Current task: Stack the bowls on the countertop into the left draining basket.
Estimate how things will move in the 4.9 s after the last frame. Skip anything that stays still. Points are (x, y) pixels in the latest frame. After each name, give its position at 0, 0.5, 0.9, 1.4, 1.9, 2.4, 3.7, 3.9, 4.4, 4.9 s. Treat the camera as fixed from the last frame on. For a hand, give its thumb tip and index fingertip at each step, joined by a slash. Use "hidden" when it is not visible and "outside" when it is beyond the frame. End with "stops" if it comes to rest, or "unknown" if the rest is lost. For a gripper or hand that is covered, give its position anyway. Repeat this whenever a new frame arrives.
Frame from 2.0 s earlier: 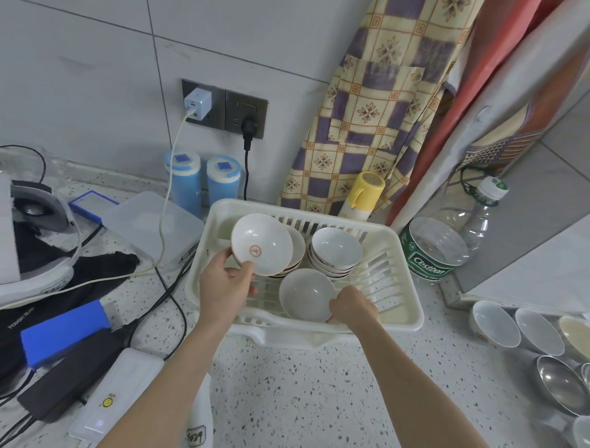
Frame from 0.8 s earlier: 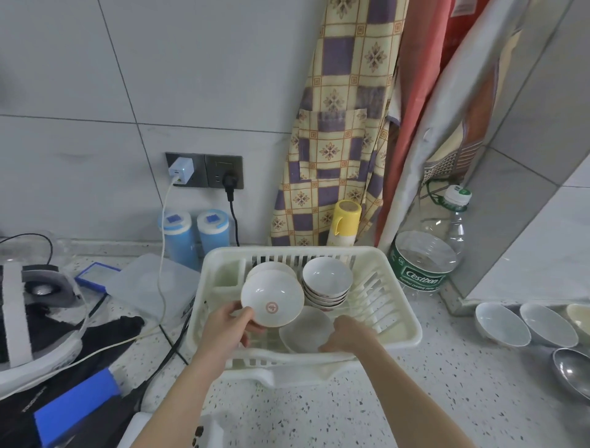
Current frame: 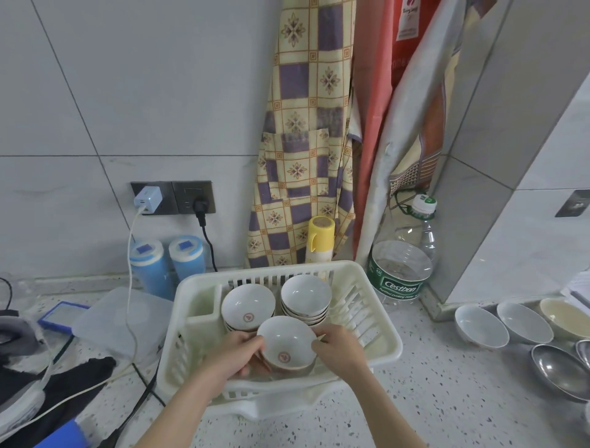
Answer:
left hand: (261, 347)/(258, 352) (258, 348)/(264, 349) (264, 359)/(263, 348) (259, 358)/(257, 364) (262, 355)/(257, 365) (265, 354)/(259, 363) (258, 331)/(257, 335) (263, 323)/(265, 320) (480, 376)/(487, 382) outside/(588, 431)
right hand: (315, 344)/(304, 339) (315, 343)/(307, 335) (311, 345)/(307, 340) (309, 302)/(312, 313) (316, 314)/(314, 305) (322, 306)/(329, 324) (327, 311)/(325, 332) (349, 310)/(339, 317) (527, 353)/(521, 354) outside

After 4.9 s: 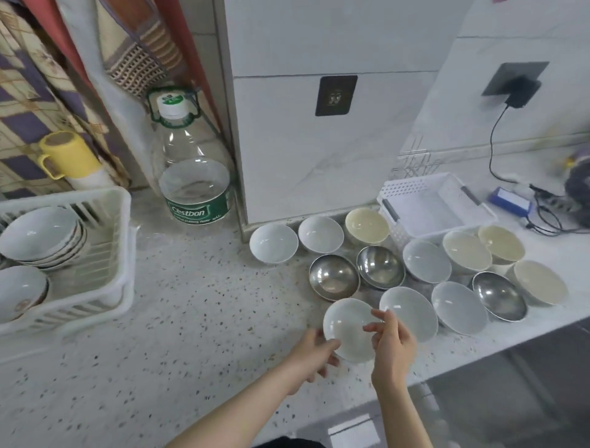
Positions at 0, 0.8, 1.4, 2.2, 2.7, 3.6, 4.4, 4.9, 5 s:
large white ceramic bowl: (350, 330) (337, 329) (286, 299) outside outside outside outside outside (8, 264)
large white ceramic bowl: (410, 313) (427, 331) (372, 299) (62, 259) outside outside outside outside outside
left hand: (340, 338)/(334, 337) (315, 348)/(316, 330) (262, 324)/(268, 306) outside outside outside outside outside outside
right hand: (388, 313)/(370, 313) (413, 353)/(416, 352) (365, 329)/(369, 319) (116, 276)/(138, 252) (54, 260)/(62, 242) (50, 266)/(51, 258) (58, 272)/(70, 258) (51, 249)/(55, 268) (38, 248)/(42, 268)

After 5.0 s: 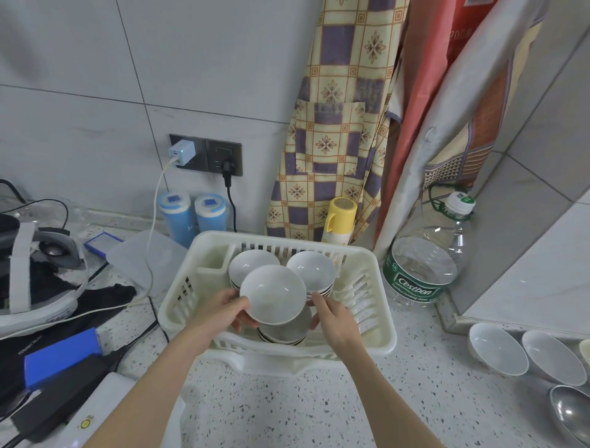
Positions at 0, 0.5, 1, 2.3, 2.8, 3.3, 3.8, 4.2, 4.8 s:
large white ceramic bowl: (273, 295) (284, 308) (285, 313) (281, 313) (281, 312) (288, 314) stops
left hand: (246, 305)/(254, 300) (260, 310)/(262, 298) (260, 309)/(257, 300) (254, 308)/(248, 323) (254, 295)/(251, 314) (335, 324)/(356, 321) (503, 366)/(500, 370) (501, 365)/(495, 369) (483, 375)/(480, 365)
right hand: (315, 291)/(303, 307) (313, 320)/(312, 321) (312, 318)/(302, 302) (311, 312)/(302, 325) (316, 301)/(312, 322) (430, 330)/(416, 327) outside/(581, 367) outside (586, 380)/(588, 384)

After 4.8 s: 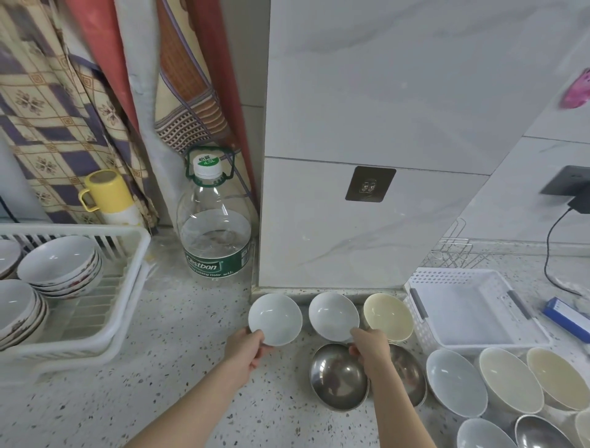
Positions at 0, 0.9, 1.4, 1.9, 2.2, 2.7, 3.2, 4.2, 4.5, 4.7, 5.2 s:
bluish-white ceramic bowl: (275, 319) (206, 330) (83, 298) outside outside outside outside outside outside (23, 292) (30, 306)
small white ceramic bowl: (334, 316) (313, 309) (222, 309) (73, 283) (67, 291) (54, 311) (63, 317) (61, 320) (7, 335) (7, 335) hidden
left hand: (259, 345)/(264, 334) (187, 364)/(196, 351) (71, 336)/(83, 320) outside outside outside outside outside outside (3, 310)/(16, 311) (16, 322)/(15, 312)
right hand: (355, 334)/(354, 337) (334, 327)/(325, 331) (250, 319)/(245, 334) (118, 284)/(116, 287) (101, 286)/(111, 295) (91, 311)/(80, 311) (99, 316)/(94, 316) (92, 319)/(102, 315) (54, 268)/(54, 285) (82, 294)/(70, 306) (98, 307)/(98, 310)

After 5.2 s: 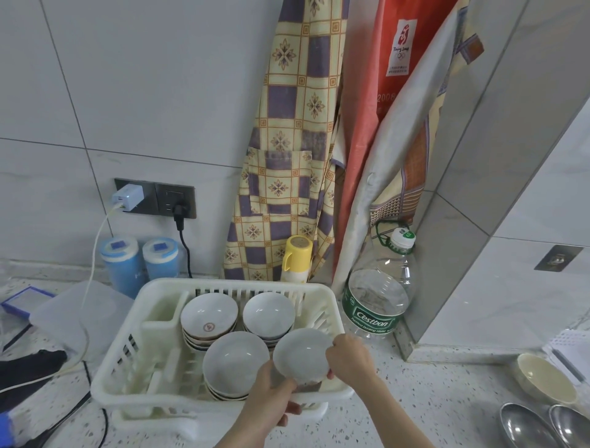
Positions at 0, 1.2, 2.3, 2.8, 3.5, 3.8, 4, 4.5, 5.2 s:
bluish-white ceramic bowl: (303, 356) (295, 366) stops
pale gray-white ceramic bowl: hidden hidden outside outside outside outside outside (553, 447) (429, 405)
white bowl with floral exterior: outside outside outside outside outside outside outside outside (508, 391)
left hand: (296, 370)/(293, 361) (294, 380)/(285, 374) outside outside outside outside outside outside (395, 428)/(391, 415)
right hand: (339, 359)/(331, 361) (323, 372)/(324, 366) outside/(552, 443) outside outside outside outside outside (541, 416)/(527, 414)

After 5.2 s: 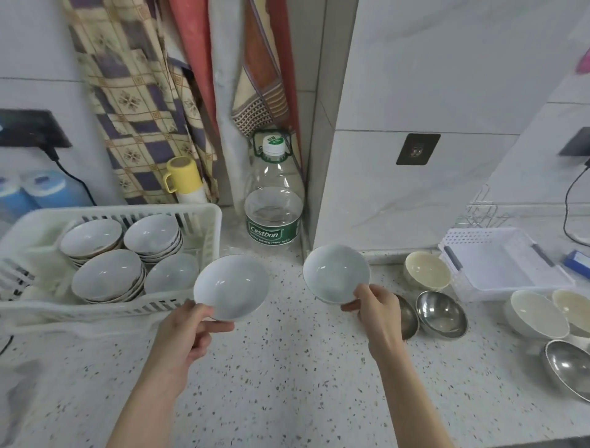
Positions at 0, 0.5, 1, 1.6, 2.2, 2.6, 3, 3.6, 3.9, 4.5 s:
pale gray-white ceramic bowl: (231, 287) (119, 282) (60, 268) (75, 262) (98, 262) (111, 259) (154, 263) (159, 271) (158, 270) (152, 269)
white bowl with floral exterior: (336, 274) (233, 262) (175, 261) (169, 272) (177, 273) (170, 275) hidden hidden hidden hidden
left hand: (212, 309)/(218, 301) (101, 305)/(107, 305) (43, 287)/(55, 285) (58, 280)/(72, 275) (78, 281)/(91, 275) (89, 277)/(100, 272) (135, 269)/(142, 271) (147, 280)/(149, 277) (147, 277)/(141, 259) (130, 287)/(133, 280)
right hand: (356, 291)/(348, 291) (256, 267)/(257, 249) (190, 263)/(200, 253) (185, 262)/(196, 252) (192, 272)/(194, 263) (184, 254)/(182, 263) (189, 268)/(175, 259) (193, 271)/(191, 265) (194, 273)/(192, 273) (190, 262)/(195, 254)

